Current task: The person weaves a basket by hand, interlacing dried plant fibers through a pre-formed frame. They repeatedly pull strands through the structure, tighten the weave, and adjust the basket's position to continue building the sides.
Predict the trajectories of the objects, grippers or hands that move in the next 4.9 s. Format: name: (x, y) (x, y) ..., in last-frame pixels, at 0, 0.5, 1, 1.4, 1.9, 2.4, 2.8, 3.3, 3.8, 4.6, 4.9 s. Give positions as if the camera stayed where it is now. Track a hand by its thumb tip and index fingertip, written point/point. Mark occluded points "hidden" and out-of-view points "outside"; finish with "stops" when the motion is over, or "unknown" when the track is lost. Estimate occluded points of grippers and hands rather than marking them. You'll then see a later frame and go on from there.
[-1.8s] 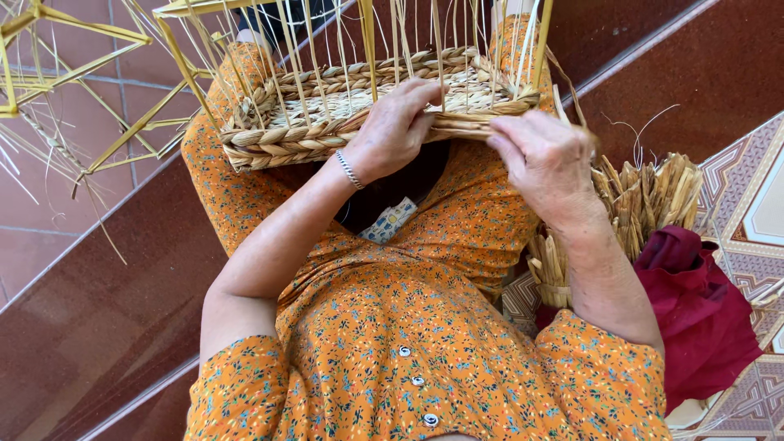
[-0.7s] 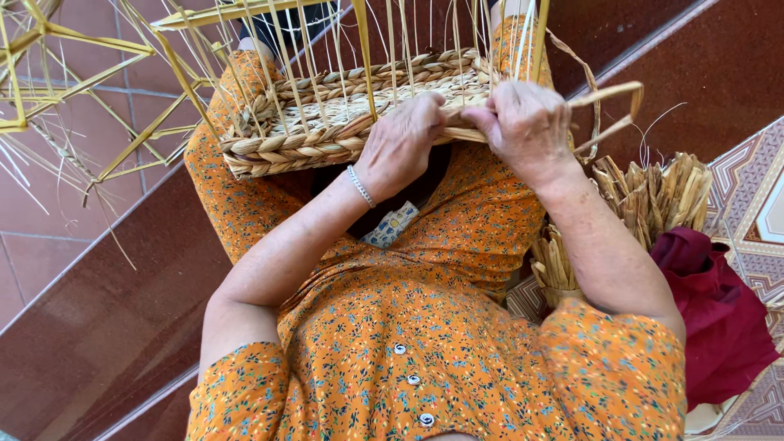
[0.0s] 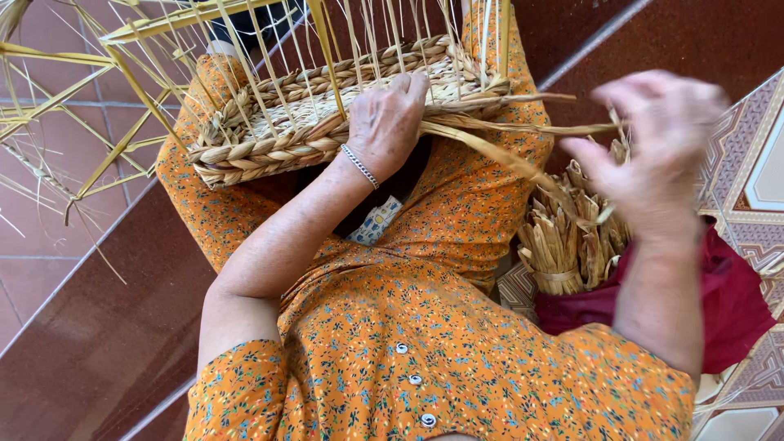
woven basket with yellow frame: (343, 92) (341, 92) (341, 89) (343, 92) (345, 88) (346, 86) (342, 83) (343, 84) (343, 85) (366, 88) (350, 82)
dried plant fiber strand: hidden hidden hidden hidden hidden hidden hidden hidden hidden (670, 161) (674, 118)
left hand: (403, 100)/(412, 87) (428, 135)/(442, 94) (434, 111)/(430, 97) (428, 95)/(426, 79) (431, 94)/(437, 77) (467, 126)/(470, 94) (460, 95)/(464, 71) (454, 81)/(452, 65) (448, 73)/(440, 60) (441, 93)/(445, 74) (443, 97)/(448, 83)
right hand: (574, 149)/(607, 113) (488, 107)/(497, 105) (475, 97)/(488, 79) (468, 110)/(487, 99) (490, 125)/(486, 116) (482, 105)/(480, 87) (489, 87)/(496, 78) (498, 112)/(508, 110) (502, 130)/(516, 112) (665, 160)/(677, 163) (675, 111)/(672, 111)

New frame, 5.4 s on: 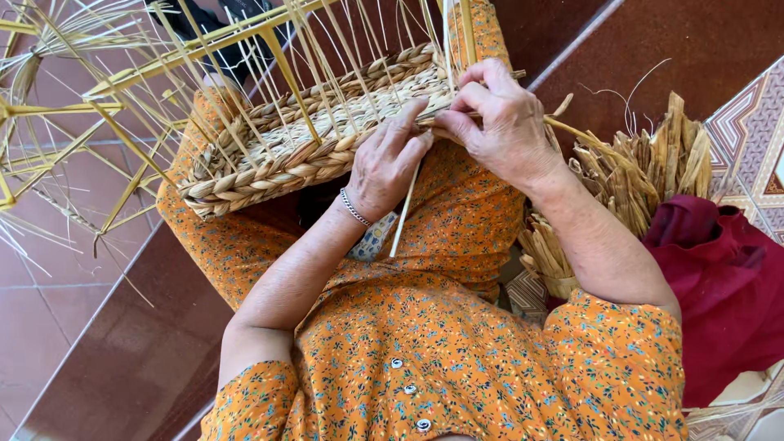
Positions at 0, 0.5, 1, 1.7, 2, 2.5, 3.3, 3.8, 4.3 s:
dried plant fiber strand: (514, 110) (492, 111) (520, 109) (527, 118) (528, 124) (554, 82) (530, 20) outside outside
left hand: (422, 147)/(422, 139) (423, 97)/(403, 44) (440, 103)/(450, 81) (453, 92)/(444, 84) (444, 121)/(438, 110) (443, 81)/(433, 41) (459, 81)/(452, 67) (462, 72)/(444, 54) (459, 78)/(445, 63)
right hand: (439, 116)/(460, 108) (465, 119)/(490, 94) (522, 103)/(530, 96) (509, 71)/(512, 63) (484, 78)/(515, 70) (598, 71)/(633, 57) (522, 79)/(536, 48) (528, 60)/(531, 56) (471, 33)/(469, 16)

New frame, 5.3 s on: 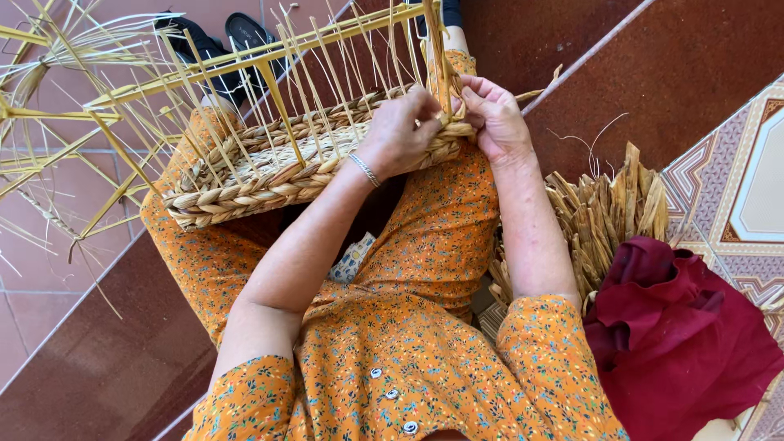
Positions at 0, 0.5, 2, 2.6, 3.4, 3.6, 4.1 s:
woven basket with yellow frame: (304, 137) (311, 136) (248, 170) (278, 162) (329, 161) (320, 166) (322, 171)
dried plant fiber strand: (439, 55) (480, 61) (472, 203) (430, 157) (404, 212) (433, 190) (448, 199)
left hand: (436, 120)/(433, 114) (450, 132)/(449, 130) (243, 196)/(238, 212) (242, 177)/(235, 197) (228, 200)/(203, 175) (190, 174)/(150, 155) (156, 135)/(134, 143)
right hand: (462, 79)/(455, 71) (511, 65)/(490, 77) (651, 168)/(649, 151) (553, 96)/(530, 92) (493, 192)/(485, 188) (498, 189)/(490, 187) (506, 194)/(502, 194)

